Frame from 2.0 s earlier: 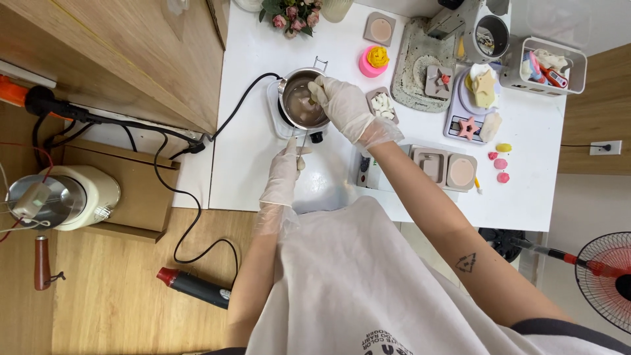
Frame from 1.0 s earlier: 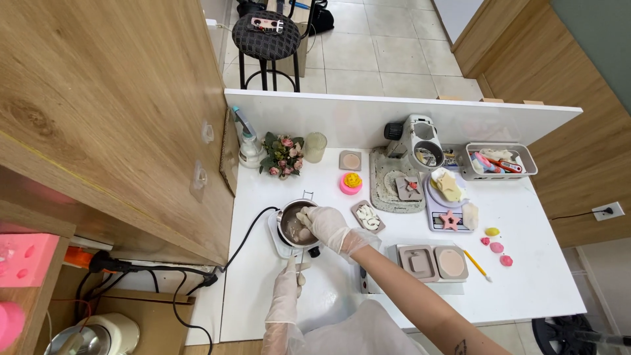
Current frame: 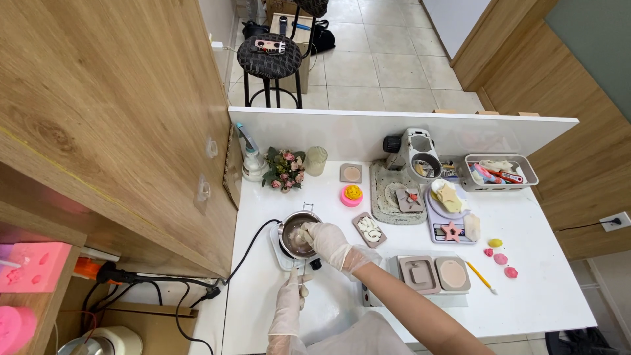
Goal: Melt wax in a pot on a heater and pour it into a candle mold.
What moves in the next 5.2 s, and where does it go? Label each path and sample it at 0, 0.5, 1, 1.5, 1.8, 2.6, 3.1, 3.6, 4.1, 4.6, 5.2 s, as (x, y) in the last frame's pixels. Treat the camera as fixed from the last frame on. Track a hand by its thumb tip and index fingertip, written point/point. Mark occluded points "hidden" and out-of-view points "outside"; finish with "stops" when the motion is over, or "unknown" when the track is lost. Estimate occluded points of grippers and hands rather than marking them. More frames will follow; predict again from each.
small steel melting pot with wire handle: (301, 236) (302, 237) (299, 234) (298, 236) (294, 231) (289, 224) (287, 224) (285, 226) (285, 225) (286, 226) (290, 227)
small gold stirring spoon: (303, 234) (302, 233) (305, 234) (298, 235) (297, 233) (296, 220) (293, 221) (291, 222) (292, 222) (289, 223) (296, 226)
left hand: (293, 271)/(311, 279) (293, 271)/(311, 280) (291, 270)/(310, 279) (291, 272)/(309, 280) (286, 265)/(304, 274) stops
right hand: (302, 233)/(306, 234) (300, 231)/(304, 236) (302, 228)/(307, 233) (300, 233)/(305, 235) (296, 234)/(302, 237) (293, 212)/(295, 218) (289, 215)/(293, 221) (287, 217)/(293, 224) (286, 216)/(292, 224) (285, 218)/(290, 224) (290, 223)/(296, 227)

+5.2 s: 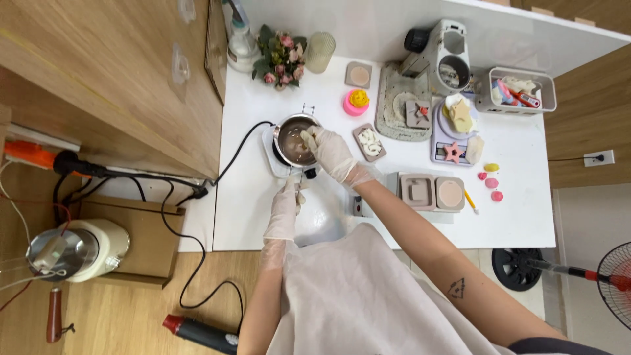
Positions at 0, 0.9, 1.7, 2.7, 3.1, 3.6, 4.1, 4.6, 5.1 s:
right hand: (303, 135)/(308, 140) (300, 136)/(306, 141) (306, 134)/(306, 139) (305, 136)/(306, 132) (303, 132)/(302, 133) (315, 128)/(319, 134) (310, 136)/(313, 140) (316, 131)/(314, 135) (322, 134)/(322, 143)

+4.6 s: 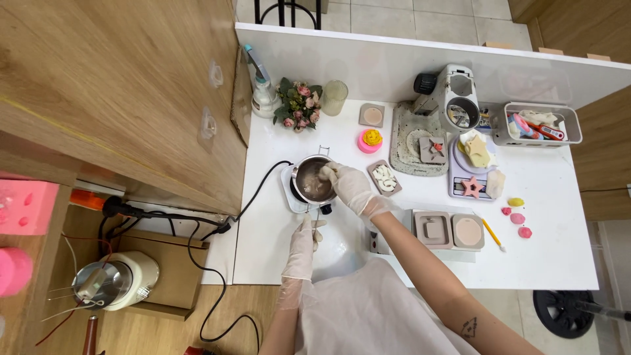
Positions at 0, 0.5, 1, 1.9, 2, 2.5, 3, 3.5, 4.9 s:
right hand: (326, 169)/(324, 171) (332, 170)/(332, 178) (323, 178)/(324, 177) (330, 169)/(333, 173) (330, 176)/(331, 179) (331, 168)/(327, 178) (335, 169)/(334, 176) (330, 176)/(331, 186) (328, 175)/(325, 180)

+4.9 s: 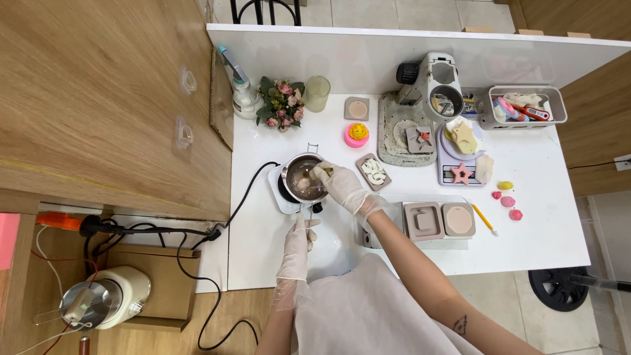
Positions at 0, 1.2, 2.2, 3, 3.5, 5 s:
right hand: (317, 170)/(315, 174) (316, 177)/(319, 180) (316, 175)/(315, 181) (318, 164)/(314, 173) (312, 164)/(313, 173) (303, 167)/(305, 179)

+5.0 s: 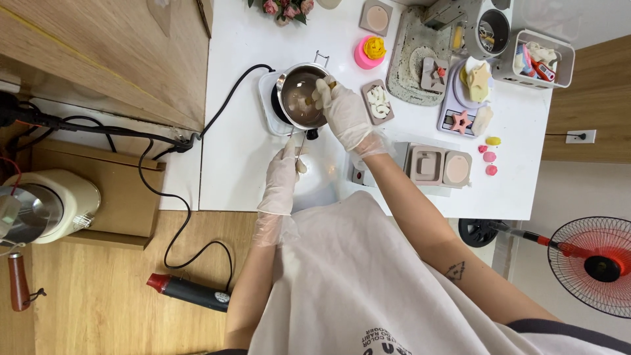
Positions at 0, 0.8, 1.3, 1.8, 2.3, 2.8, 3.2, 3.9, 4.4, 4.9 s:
small gold stirring spoon: (321, 93) (319, 91) (315, 93) (316, 93) (313, 86) (314, 79) (319, 88) (320, 94) (320, 91) (323, 89)
right hand: (319, 82)/(318, 98) (318, 80)/(317, 95) (313, 84)/(315, 104) (312, 84)/(317, 94) (312, 73)/(313, 84) (311, 67)/(309, 83) (318, 76)/(316, 88) (320, 86)/(318, 100) (316, 84)/(316, 92) (320, 80)/(318, 92)

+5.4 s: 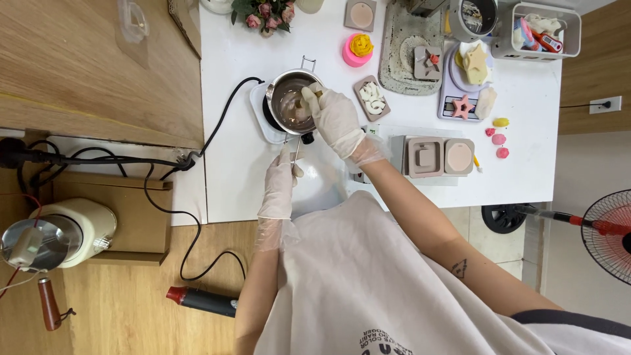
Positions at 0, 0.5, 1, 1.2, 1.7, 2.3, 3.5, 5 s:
small gold stirring spoon: (308, 99) (308, 98) (305, 99) (304, 95) (304, 95) (302, 96) (314, 95) (330, 92)
right hand: (305, 91)/(305, 100) (305, 89)/(307, 102) (300, 91)/(304, 102) (299, 87)/(306, 99) (299, 87)/(303, 103) (297, 87)/(301, 99) (309, 90)/(312, 92) (338, 75)/(331, 88)

